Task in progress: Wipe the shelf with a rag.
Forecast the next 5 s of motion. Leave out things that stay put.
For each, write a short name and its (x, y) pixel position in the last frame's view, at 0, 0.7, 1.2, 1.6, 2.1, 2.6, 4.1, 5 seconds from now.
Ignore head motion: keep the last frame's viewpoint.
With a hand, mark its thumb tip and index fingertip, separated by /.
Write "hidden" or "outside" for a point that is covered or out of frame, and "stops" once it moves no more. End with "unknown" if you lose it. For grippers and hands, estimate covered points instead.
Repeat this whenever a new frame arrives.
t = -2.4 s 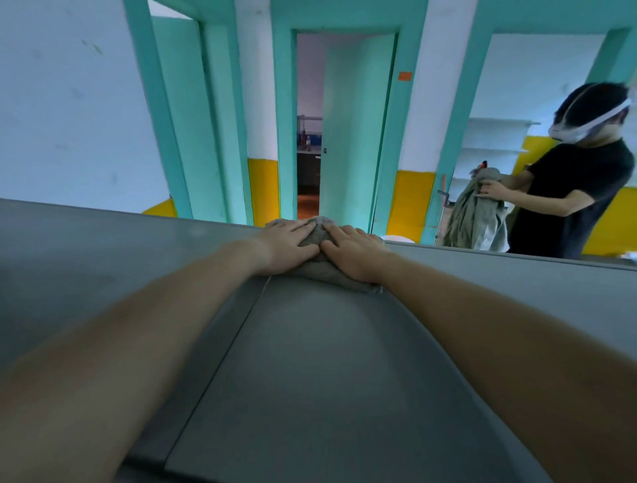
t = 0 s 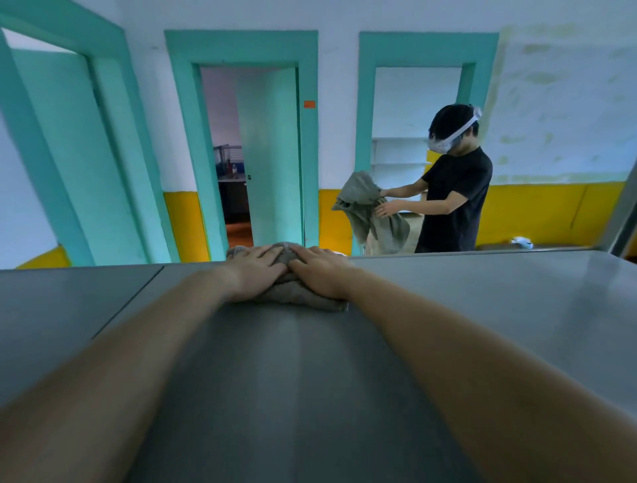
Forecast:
gray rag: (289, 276) (337, 312) (364, 425) (396, 458) (405, 333) (395, 273) (596, 432) (481, 269)
left hand: (289, 269)/(282, 251) (334, 298)/(322, 270) (367, 431)/(343, 354) (416, 473)/(379, 376) (416, 322)/(390, 286) (410, 264)/(381, 244) outside/(564, 369) (494, 257)/(470, 240)
right hand: (288, 257)/(292, 244) (344, 296)/(342, 272) (376, 407)/(370, 347) (413, 431)/(397, 364) (411, 310)/(398, 281) (401, 257)/(391, 241) (616, 402)/(570, 350) (488, 252)/(471, 239)

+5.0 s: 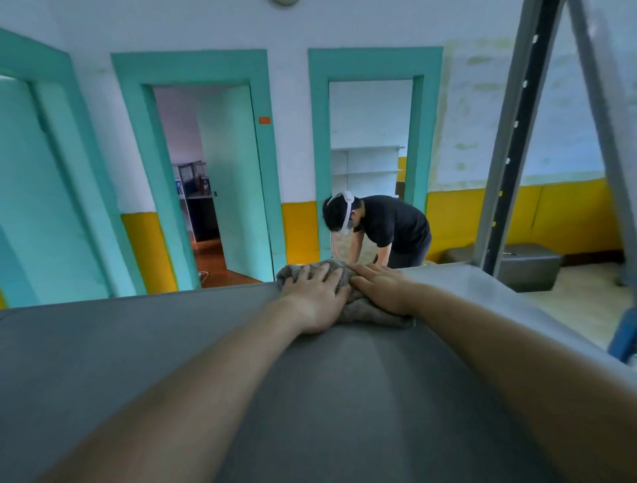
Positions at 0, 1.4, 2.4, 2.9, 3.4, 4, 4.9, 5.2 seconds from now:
gray rag: (347, 293) (475, 439) (552, 371) (449, 289) (484, 311) outside outside outside
left hand: (348, 282)/(338, 263) (494, 452)/(467, 377) (571, 360)/(548, 321) (456, 278)/(446, 261) (492, 302)/(478, 280) outside outside outside
right hand: (352, 276)/(345, 261) (499, 415)/(485, 366) (564, 344)/(553, 320) (460, 273)/(456, 263) (515, 309)/(512, 299) outside outside outside/(520, 446)

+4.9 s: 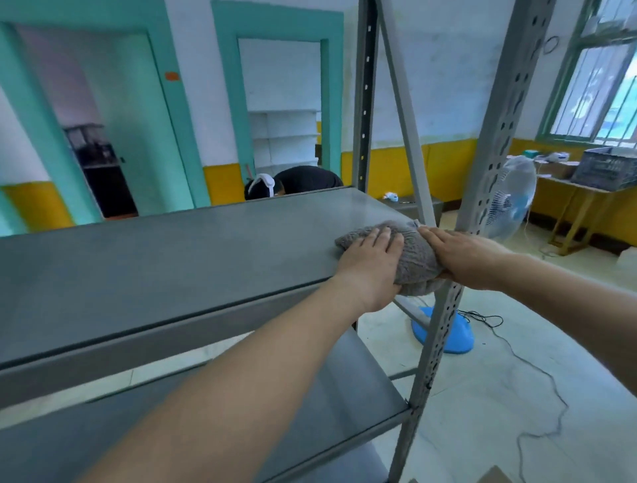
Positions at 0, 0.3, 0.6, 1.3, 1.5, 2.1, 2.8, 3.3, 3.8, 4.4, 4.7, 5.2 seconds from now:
gray rag: (404, 255) (330, 276) (133, 331) outside outside outside outside outside outside outside outside outside
left hand: (404, 277)/(400, 228) (322, 302)/(320, 244) (110, 371)/(112, 291) outside outside outside outside outside outside outside outside outside
right hand: (434, 272)/(417, 221) (361, 284)/(345, 233) (180, 340)/(165, 274) outside outside outside outside outside outside outside outside outside

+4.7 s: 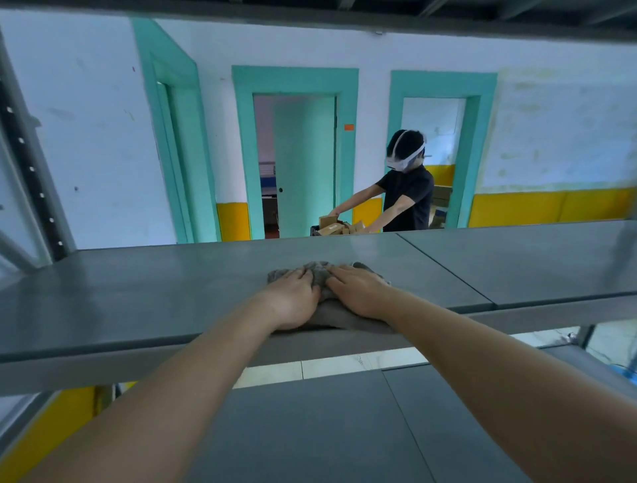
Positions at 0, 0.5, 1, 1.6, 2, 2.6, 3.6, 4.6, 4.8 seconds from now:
gray rag: (328, 298) (292, 253) (263, 249) (227, 291) (205, 323) (174, 307) (190, 255) (36, 344) (15, 346)
left hand: (320, 280)/(313, 263) (286, 242)/(283, 233) (251, 238)/(249, 230) (208, 279)/(215, 267) (176, 305)/(190, 287) (152, 292)/(162, 273) (176, 243)/(179, 232) outside/(18, 301) outside
right hand: (328, 275)/(325, 267) (292, 239)/(291, 237) (263, 233)/(261, 235) (227, 276)/(232, 276) (199, 301)/(209, 294) (169, 290)/(187, 284) (189, 240)/(193, 232) (31, 317)/(57, 306) (8, 312)/(32, 300)

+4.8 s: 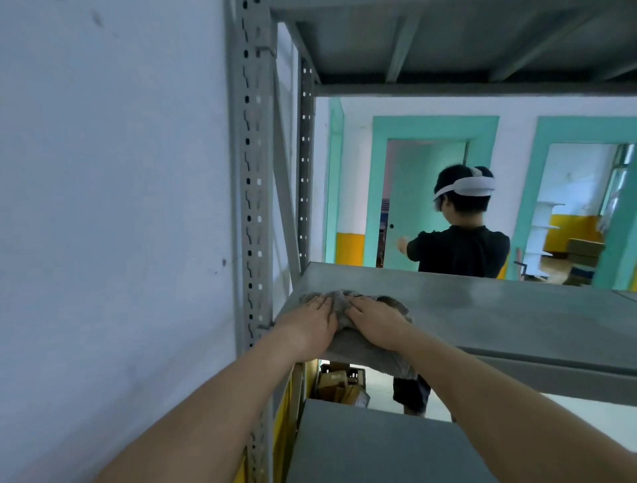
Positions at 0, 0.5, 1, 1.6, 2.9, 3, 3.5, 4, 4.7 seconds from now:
gray rag: (346, 330) (343, 298) (337, 273) (335, 290) (319, 341) (323, 343) (560, 379) outside outside
left hand: (334, 313)/(330, 294) (333, 285)/(328, 273) (331, 261)/(326, 255) (321, 289)/(317, 282) (293, 354)/(306, 307) (296, 364)/(306, 314) (530, 405)/(533, 345) outside outside
right hand: (350, 305)/(345, 298) (342, 281)/(340, 273) (336, 259)/(333, 255) (332, 280)/(329, 276) (325, 357)/(324, 311) (334, 362)/(329, 315) (587, 396)/(565, 341) outside outside

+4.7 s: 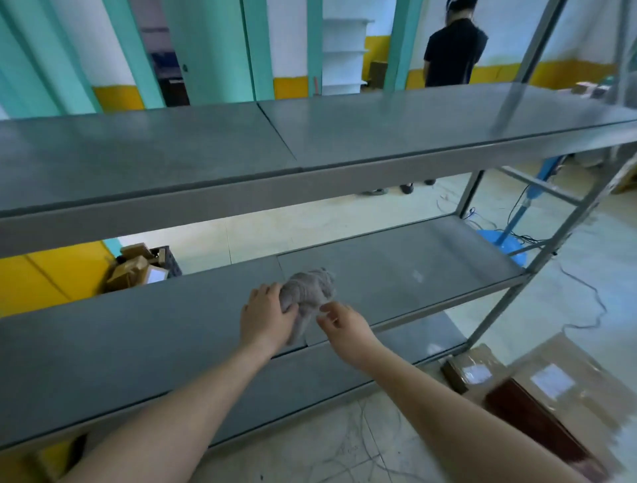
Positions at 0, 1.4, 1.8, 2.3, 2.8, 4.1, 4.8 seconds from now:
gray rag: (305, 297) (307, 314) (304, 315) (295, 262) (305, 288) (322, 255) (349, 306)
left hand: (293, 300)/(285, 291) (281, 316)/(271, 308) (281, 315)/(272, 304) (282, 313)/(271, 300) (280, 313)/(272, 301) (320, 299)/(306, 287) (317, 304)/(309, 291)
right hand: (319, 314)/(322, 310) (300, 328)/(297, 309) (303, 335)/(292, 313) (285, 270)/(284, 255) (294, 302)/(289, 285) (315, 260)/(311, 246) (342, 322)/(336, 304)

